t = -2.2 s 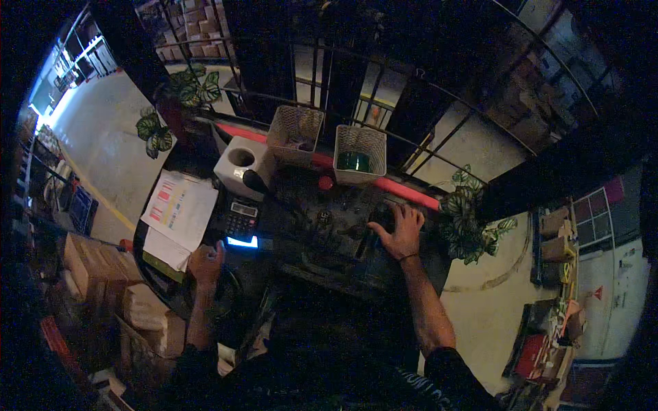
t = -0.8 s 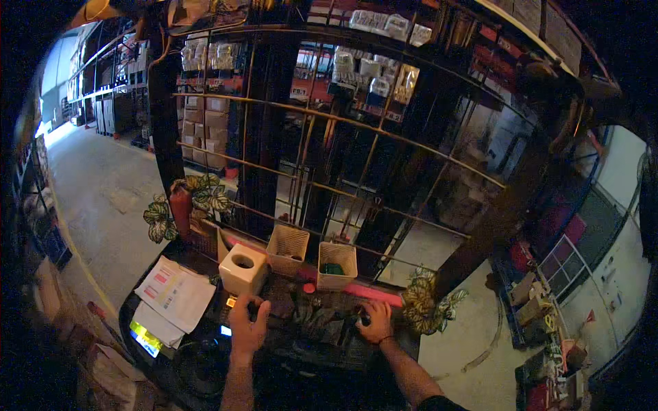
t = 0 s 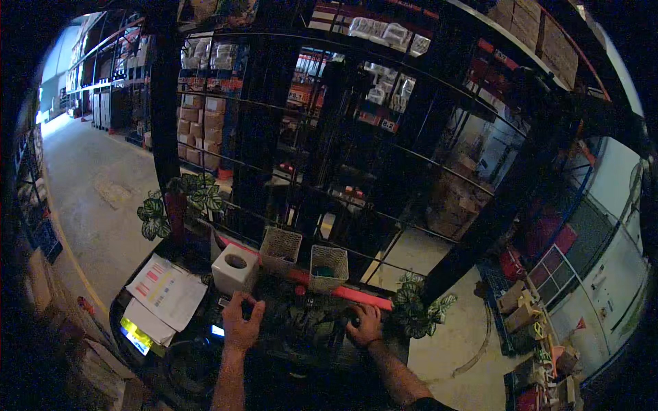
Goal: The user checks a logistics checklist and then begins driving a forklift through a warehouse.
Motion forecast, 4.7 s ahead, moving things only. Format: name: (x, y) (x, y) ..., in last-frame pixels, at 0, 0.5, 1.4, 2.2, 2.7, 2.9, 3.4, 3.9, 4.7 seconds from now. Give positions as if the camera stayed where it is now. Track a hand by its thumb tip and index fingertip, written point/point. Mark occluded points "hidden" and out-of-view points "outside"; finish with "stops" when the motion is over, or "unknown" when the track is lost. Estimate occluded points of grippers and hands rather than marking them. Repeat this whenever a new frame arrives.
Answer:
black steering wheel with knob: (192, 368) (192, 368) (192, 368) (192, 368) (192, 368) (192, 368) (199, 372) (226, 378) (243, 354)
long black lift lever: (247, 307) (242, 306) (238, 300) (242, 274) (228, 255) (238, 259) (256, 282) stops
short black hydraulic lever: hidden hidden (335, 325) (318, 297) (311, 293) (312, 295) (318, 297) (330, 302) (343, 308)
black and red forklift: (291, 322) (289, 320) (306, 324) (288, 322) (275, 321) (280, 323) (273, 320) (297, 330) (303, 317)
left hand: (262, 303)/(250, 304) (258, 301)/(247, 301) (231, 292)/(232, 298) (221, 255)/(209, 241) (220, 226)/(208, 221) (222, 227)/(216, 224) (181, 320)/(159, 303) (221, 321)/(199, 299) (249, 321)/(227, 292)
right hand: (347, 324)/(353, 305) (346, 320)/(360, 301) (318, 321)/(319, 301) (306, 295)/(311, 284) (302, 291)/(303, 285) (302, 292)/(304, 290) (307, 294)/(308, 294) (314, 301)/(319, 296) (322, 311)/(330, 303)

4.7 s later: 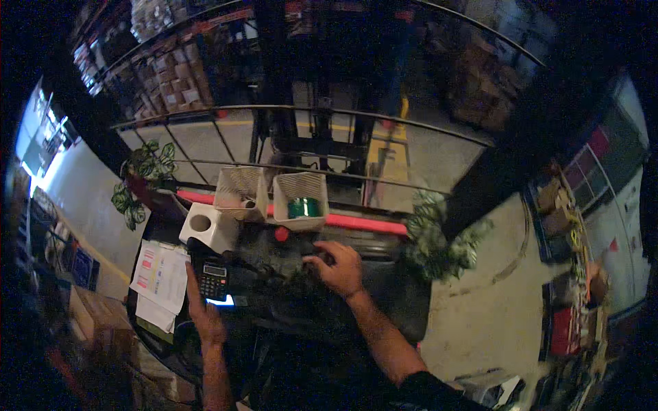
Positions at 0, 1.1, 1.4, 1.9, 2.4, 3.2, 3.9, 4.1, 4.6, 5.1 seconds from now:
black steering wheel with knob: (204, 344) (198, 349) (206, 350) (203, 347) (205, 348) (201, 371) stops
long black lift lever: (198, 248) (198, 248) (198, 248) (198, 248) (198, 248) (198, 248) (204, 267) (205, 270) (215, 259) (214, 255)
black drive control lever: hidden (365, 259) (361, 258) (359, 256) (356, 253) (351, 248) (349, 246) (327, 263) (316, 278) (311, 287)
short black hydraulic lever: (323, 260) (285, 280) (285, 280) hidden hidden hidden hidden hidden hidden hidden
left hand: (206, 302)/(189, 267) (219, 333)/(204, 322) (242, 364)/(236, 372) (182, 320)/(184, 328) (181, 330)/(185, 341) (211, 280)/(203, 260) (248, 295)/(229, 243) (244, 292)/(228, 251) (243, 269)/(226, 267) (247, 267)/(227, 266)
right hand: (304, 260)/(315, 245) (351, 279)/(369, 242) (347, 277)/(364, 241) (342, 277)/(358, 240) (338, 268)/(353, 234) (335, 262)/(344, 231) (335, 246)/(342, 226) (303, 275)/(304, 252) (300, 289)/(299, 263) (301, 303)/(299, 271)

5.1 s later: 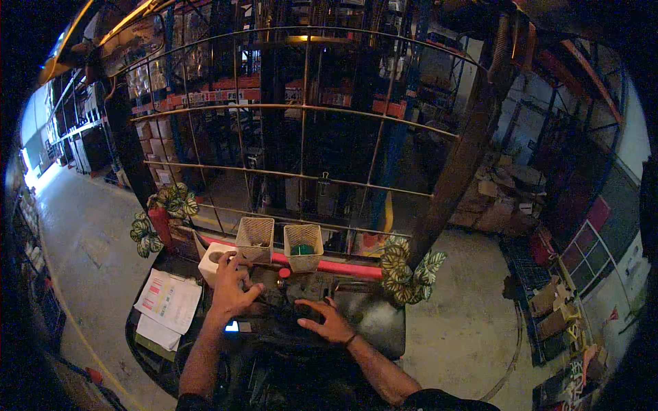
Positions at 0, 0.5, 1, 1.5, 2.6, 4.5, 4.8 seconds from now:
long black lift lever: (236, 275) (229, 265) (229, 265) (229, 265) (229, 265) (238, 216) (241, 226)
black drive control lever: (307, 313) (310, 319) (312, 323) (312, 323) (311, 317) (334, 282) (322, 286)
black and red forklift: (282, 308) (282, 307) (280, 310) (280, 311) (281, 309) (304, 274) (287, 283)
left hand: (260, 289)/(244, 287) (239, 318)/(221, 297) (203, 387)/(191, 370) (183, 333)/(177, 320) (179, 363)/(173, 352) (241, 214)/(234, 209) (250, 216)/(239, 211)
right hand: (299, 324)/(298, 302) (302, 331)/(299, 307) (304, 334)/(299, 311) (303, 336)/(299, 309) (302, 331)/(299, 302) (326, 298)/(321, 268) (320, 300)/(316, 272)

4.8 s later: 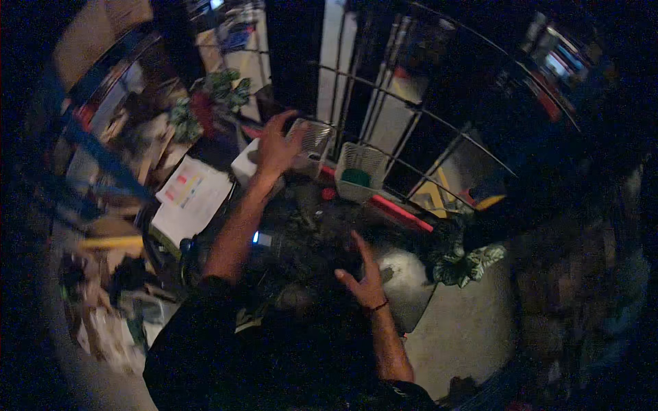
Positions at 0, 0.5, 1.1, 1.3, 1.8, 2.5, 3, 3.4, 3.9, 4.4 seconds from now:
black steering wheel with knob: (208, 262) (208, 262) (208, 262) (208, 262) (208, 262) (208, 262) (216, 265) (223, 261) stops
long black lift lever: (283, 139) (304, 123) (299, 96) (300, 92) (298, 93) (256, 134) (243, 173) stops
black drive control lever: (347, 257) (350, 244) (366, 197) hidden hidden hidden hidden hidden hidden hidden
short black hydraulic lever: hidden hidden hidden (358, 181) (358, 182) (353, 190) (352, 202) (348, 212) (350, 213) (342, 212)
black and red forklift: (308, 234) (308, 227) (321, 188) (328, 186) (329, 201) (315, 216) (309, 219) (306, 221) (307, 227) (304, 228)
left hand: (304, 125)/(294, 113) (324, 120)/(310, 108) (313, 93)/(305, 88) (314, 86)/(307, 81) (314, 89)/(306, 86) (266, 119)/(270, 111) (217, 267)/(206, 247) (214, 254)/(211, 250) (197, 264)/(196, 266) (212, 280)/(210, 278)
right hand: (333, 273)/(354, 233) (341, 259)/(359, 224) (349, 209)/(365, 173) (350, 189)/(357, 167) (349, 194)/(362, 184) (344, 201)/(360, 190) (343, 212)/(355, 191) (338, 222)/(349, 200) (337, 221)/(353, 214) (333, 223)/(351, 211)

